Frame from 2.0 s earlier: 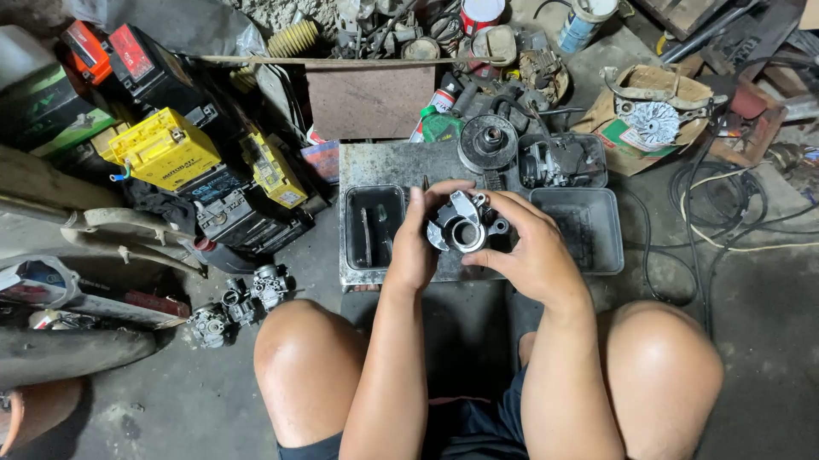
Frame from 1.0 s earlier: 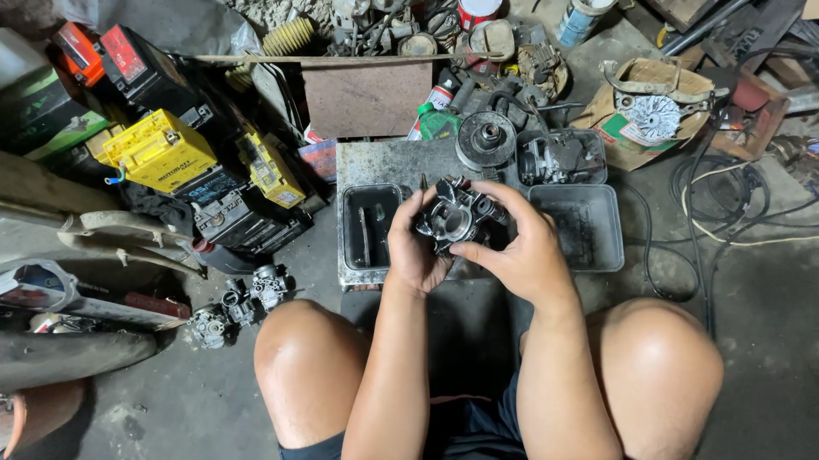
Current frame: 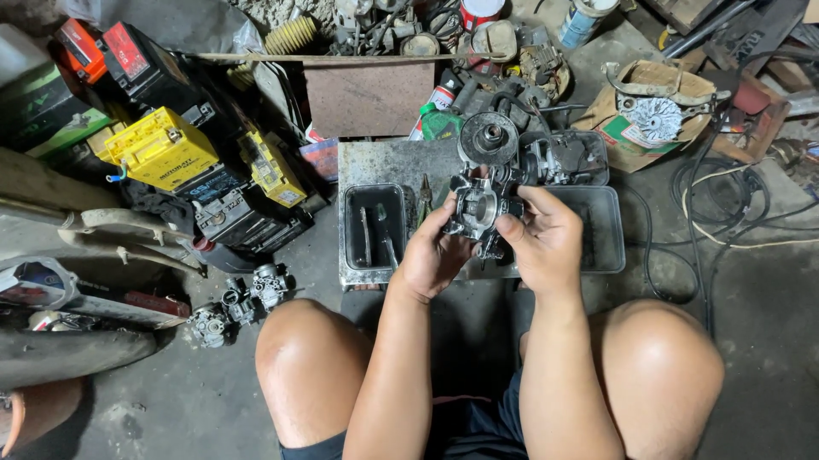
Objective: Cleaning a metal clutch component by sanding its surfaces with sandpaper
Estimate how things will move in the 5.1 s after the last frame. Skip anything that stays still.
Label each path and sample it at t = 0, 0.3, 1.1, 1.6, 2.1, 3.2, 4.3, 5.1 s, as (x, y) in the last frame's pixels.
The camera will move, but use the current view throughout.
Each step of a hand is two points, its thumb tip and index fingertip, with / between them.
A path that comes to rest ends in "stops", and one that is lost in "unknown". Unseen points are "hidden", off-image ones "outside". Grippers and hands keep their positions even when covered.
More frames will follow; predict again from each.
metal carburetor body: (481, 211) (481, 211) (496, 212) (474, 208) (465, 207) (464, 201) (454, 208) (446, 223)
left hand: (455, 196)/(473, 171) (458, 204)/(476, 166) (461, 198)/(499, 196) (434, 178)/(455, 181) (424, 184)/(461, 187) (433, 186)/(455, 184) (427, 169)/(448, 178) (408, 187)/(450, 189)
right hand: (503, 219)/(518, 189) (497, 226)/(514, 192) (530, 191)/(517, 191) (533, 189)/(512, 177) (509, 191)/(508, 201) (479, 207)/(484, 177) (525, 186)/(506, 189) (450, 245)/(470, 183)

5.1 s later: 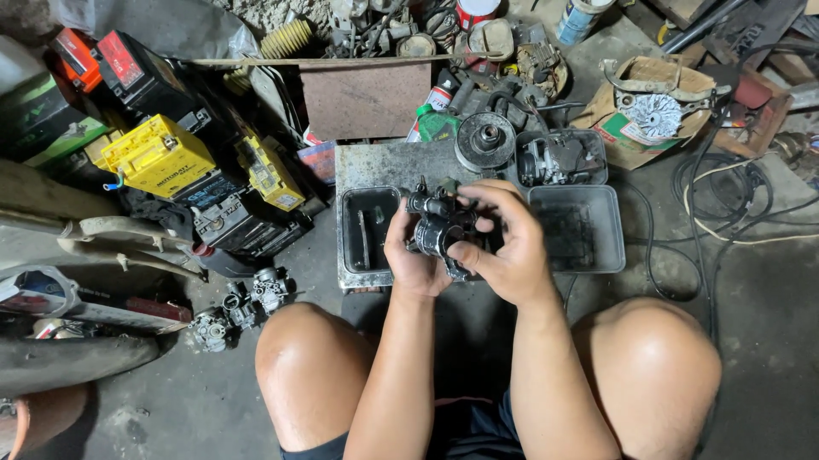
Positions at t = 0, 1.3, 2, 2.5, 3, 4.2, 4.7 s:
metal carburetor body: (440, 226) (440, 224) (446, 209) (419, 222) (404, 222) (407, 220) (422, 217)
dark green rag: (446, 189) (446, 189) (446, 189) (446, 189) (446, 189) (448, 208) (415, 242)
left hand: (402, 190)/(444, 192) (399, 194)/(439, 191) (410, 172)/(438, 189) (373, 195)/(437, 187) (348, 205)/(408, 183) (355, 203)/(411, 185) (382, 197)/(423, 185)
right hand: (443, 250)/(462, 186) (449, 257)/(461, 190) (442, 248)/(465, 195) (418, 261)/(433, 217) (497, 221)/(503, 211) (490, 189)/(488, 184) (466, 223)/(448, 214)

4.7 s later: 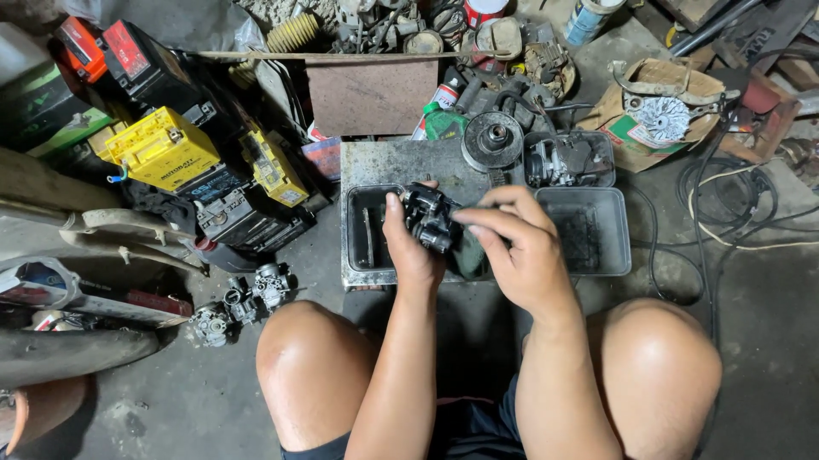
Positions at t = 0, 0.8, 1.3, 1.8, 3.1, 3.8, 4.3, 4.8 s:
metal carburetor body: (430, 217) (462, 230) (461, 234) (439, 230) (451, 239) (410, 228) stops
dark green rag: (471, 253) (487, 283) (502, 281) (497, 261) (517, 263) (479, 215) (455, 209) (456, 207)
left hand: (391, 196)/(432, 184) (445, 207)/(462, 197) (438, 211)/(457, 207) (401, 209)/(439, 204) (421, 206)/(457, 210) (364, 200)/(415, 192) (373, 200)/(418, 194) (379, 198)/(416, 194)
right hand: (476, 224)/(458, 215) (474, 241)/(490, 232) (475, 253)/(484, 236) (475, 244)/(476, 231) (489, 243)/(477, 231) (486, 198)/(484, 190) (452, 224)/(457, 217) (441, 253)/(451, 204)

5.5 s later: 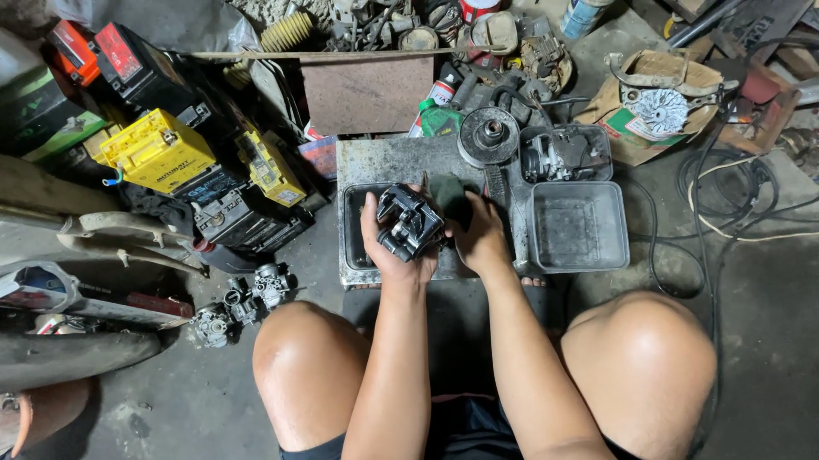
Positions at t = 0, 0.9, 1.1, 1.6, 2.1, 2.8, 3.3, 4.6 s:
metal carburetor body: (409, 222) (412, 222) (413, 222) (425, 229) (439, 236) (455, 257) (464, 256) (457, 198)
left hand: (372, 194)/(410, 189) (372, 193)/(419, 186) (373, 193)/(419, 186) (385, 194)/(437, 192) (407, 197)/(448, 201) (449, 215)/(477, 230) (465, 217)/(485, 235) (419, 182)/(439, 180)
right hand: (450, 222)/(467, 194) (449, 231)/(452, 215) (451, 226)/(456, 205) (477, 192)/(471, 187) (458, 232)/(458, 180) (467, 223)/(462, 174) (492, 188)/(473, 172) (488, 197)/(486, 165)

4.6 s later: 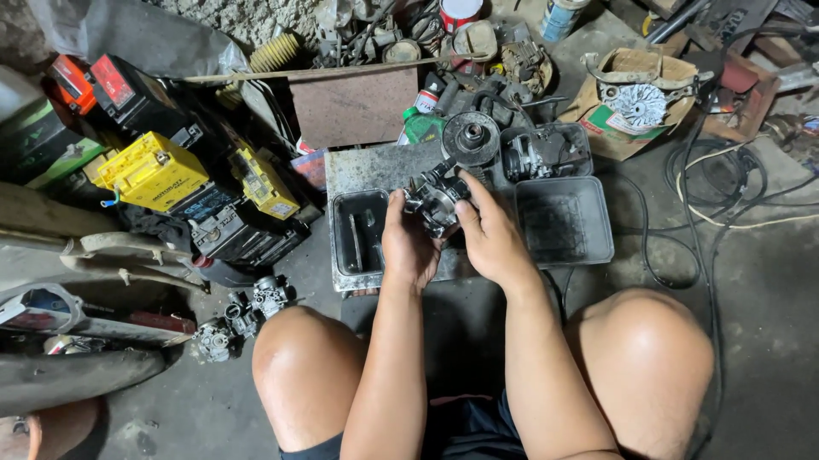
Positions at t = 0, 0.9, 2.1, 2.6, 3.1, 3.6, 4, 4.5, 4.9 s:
metal carburetor body: (435, 199) (402, 197) (405, 193) (412, 195) (417, 197) (425, 197) (430, 204) (420, 191) (406, 160)
small silver metal piece: hidden hidden (526, 174) (470, 166) (460, 175) (440, 207) (447, 203) (511, 172) (507, 176)
left hand: (399, 186)/(419, 184) (358, 190)/(392, 175) (362, 184)/(393, 174) (371, 181)/(397, 173) (386, 176)/(396, 176) (415, 187)/(406, 176) (396, 189)/(410, 178) (410, 177)/(404, 173) (399, 143)/(387, 161)
right hand: (461, 195)/(459, 165) (511, 189)/(523, 180) (514, 177)/(522, 177) (480, 164)/(480, 164) (455, 199)/(457, 193) (443, 222)/(451, 228) (453, 218)/(451, 184) (507, 183)/(508, 173) (517, 180)/(516, 166)

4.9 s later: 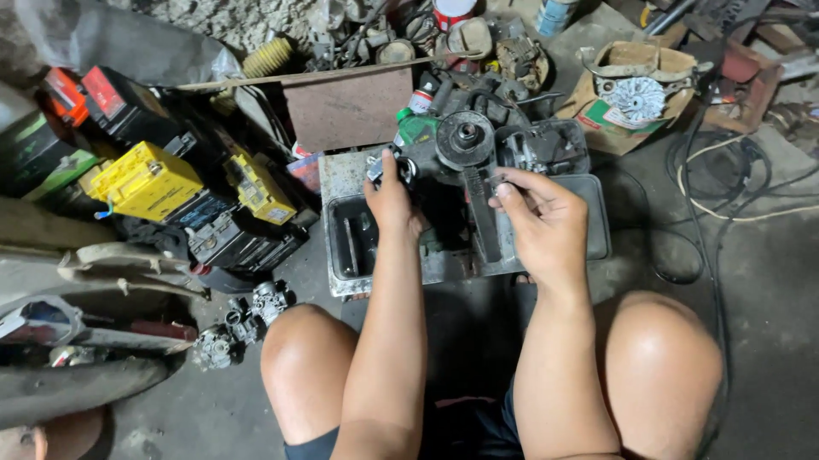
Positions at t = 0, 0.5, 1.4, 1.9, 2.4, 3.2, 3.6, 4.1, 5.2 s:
metal carburetor body: (394, 167) (399, 139) (412, 151) (412, 151) (412, 151) hidden hidden hidden hidden
small silver metal piece: (493, 181) (510, 178) (514, 174) (490, 183) (474, 170) (412, 140) (418, 138) (423, 148) (401, 173)
flat metal file: (481, 217) (481, 217) (481, 217) (481, 217) (481, 217) (475, 197) (465, 178) (457, 145) (416, 164)
left hand: (386, 151)/(376, 169) (410, 141)/(394, 139) (421, 152)/(400, 153) (434, 138)/(439, 130) (470, 172)/(470, 162) (408, 144)/(414, 138) (413, 145)/(414, 131) (412, 152)/(417, 142) (388, 176)/(394, 170)
right hand: (503, 186)/(502, 171) (521, 186)/(525, 170) (529, 179)/(530, 164) (511, 180)/(506, 170) (486, 178)/(485, 167) (475, 223)/(492, 204) (457, 209)/(479, 187) (464, 173)/(469, 165) (431, 184)/(424, 197)

